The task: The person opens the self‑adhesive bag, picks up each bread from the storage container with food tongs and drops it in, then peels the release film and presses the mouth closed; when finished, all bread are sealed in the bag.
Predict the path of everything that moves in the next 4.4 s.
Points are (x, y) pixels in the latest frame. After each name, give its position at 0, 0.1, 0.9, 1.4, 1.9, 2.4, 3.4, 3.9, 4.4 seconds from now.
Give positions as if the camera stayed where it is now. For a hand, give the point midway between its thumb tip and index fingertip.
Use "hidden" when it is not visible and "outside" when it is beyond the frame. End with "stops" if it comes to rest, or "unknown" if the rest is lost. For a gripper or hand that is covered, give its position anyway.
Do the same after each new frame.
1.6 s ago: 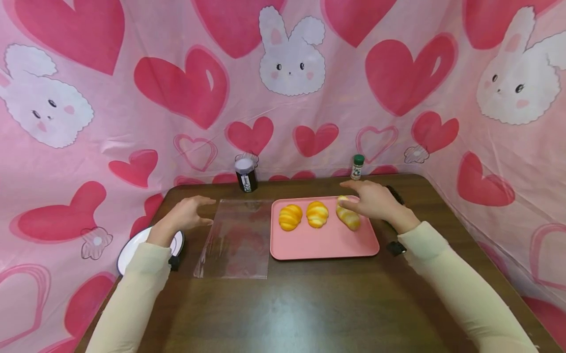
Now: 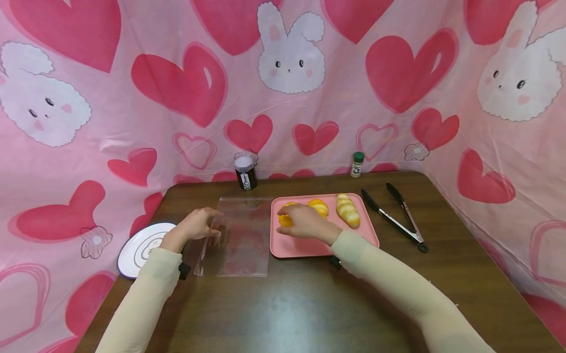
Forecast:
right hand: (277, 224) (274, 225) (264, 242) (263, 245) (262, 244) (261, 244) (269, 223) (282, 201) (286, 191)

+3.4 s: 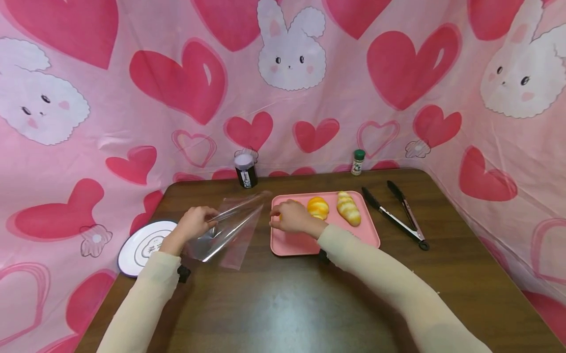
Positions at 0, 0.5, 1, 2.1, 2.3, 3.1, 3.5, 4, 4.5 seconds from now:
clear plastic bag: (232, 229) (232, 225) (236, 224) (236, 227) (244, 231) (246, 231) (245, 235) (248, 234) (249, 233)
left hand: (216, 220) (217, 216) (223, 217) (222, 212) (224, 210) (270, 216) (269, 217) (267, 213) (267, 212)
right hand: (270, 221) (283, 199) (286, 189) (278, 208) stops

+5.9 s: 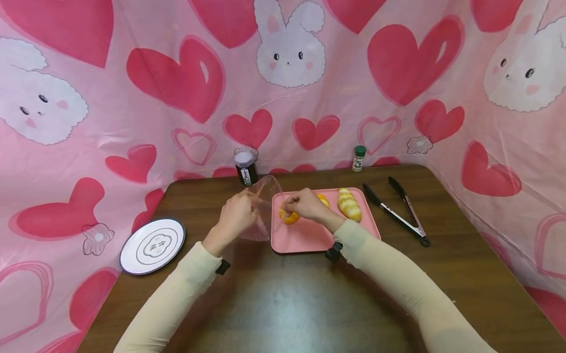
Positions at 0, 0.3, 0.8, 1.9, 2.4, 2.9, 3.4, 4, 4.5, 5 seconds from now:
clear plastic bag: (261, 212) (262, 212) (260, 215) (260, 218) (258, 216) (256, 217) (256, 221) (250, 220) stops
left hand: (257, 206) (260, 208) (250, 213) (269, 197) (250, 219) (237, 239) (252, 222) (282, 215) (275, 213) (268, 213)

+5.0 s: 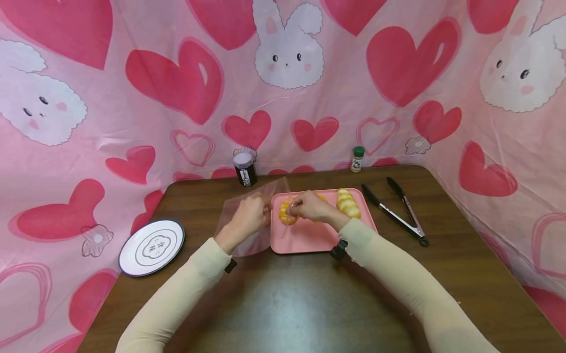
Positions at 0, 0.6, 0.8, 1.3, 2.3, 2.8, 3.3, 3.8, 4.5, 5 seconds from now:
black and steel food tongs: (396, 213) (396, 213) (396, 213) (396, 213) (396, 213) (396, 213) (394, 212) (394, 212) (395, 204) (394, 196)
right hand: (289, 214) (289, 216) (288, 217) (289, 218) (336, 201) (374, 200) (399, 205) (406, 216) (408, 205) (405, 196)

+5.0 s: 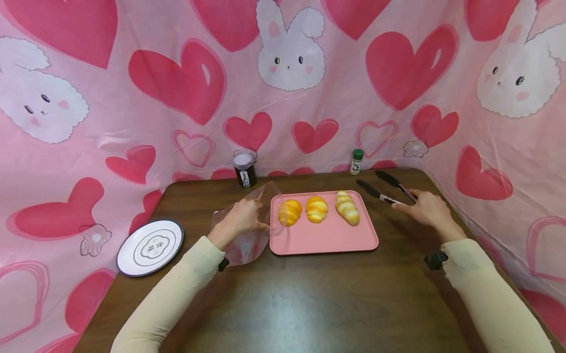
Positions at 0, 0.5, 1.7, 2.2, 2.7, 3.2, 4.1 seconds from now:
black and steel food tongs: (394, 197) (369, 198) (323, 212) (322, 212) (325, 211) (331, 202) (317, 210)
golden orange croissant bread: (289, 213) (289, 213) (289, 213) (290, 212) (292, 211) (293, 197) (278, 208)
right hand: (403, 198) (376, 199) (328, 215) (326, 214) (329, 214) (337, 204) (326, 213)

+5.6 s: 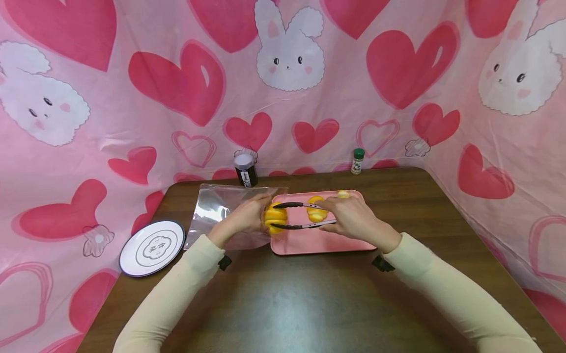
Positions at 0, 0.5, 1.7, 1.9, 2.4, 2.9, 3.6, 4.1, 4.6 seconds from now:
clear plastic bag: (232, 216) (230, 214) (243, 218) (246, 224) (249, 227) (253, 228) (252, 231) (251, 231) (249, 225)
golden orange croissant bread: (276, 218) (275, 216) (274, 220) (276, 221) (279, 223) (275, 222) (271, 226) (269, 227) (269, 221)
left hand: (271, 215) (271, 213) (276, 214) (274, 214) (275, 215) (281, 218) (280, 217) (281, 217) (286, 218)
right hand: (317, 219) (317, 220) (315, 225) (316, 225) (319, 226) (312, 227) stops

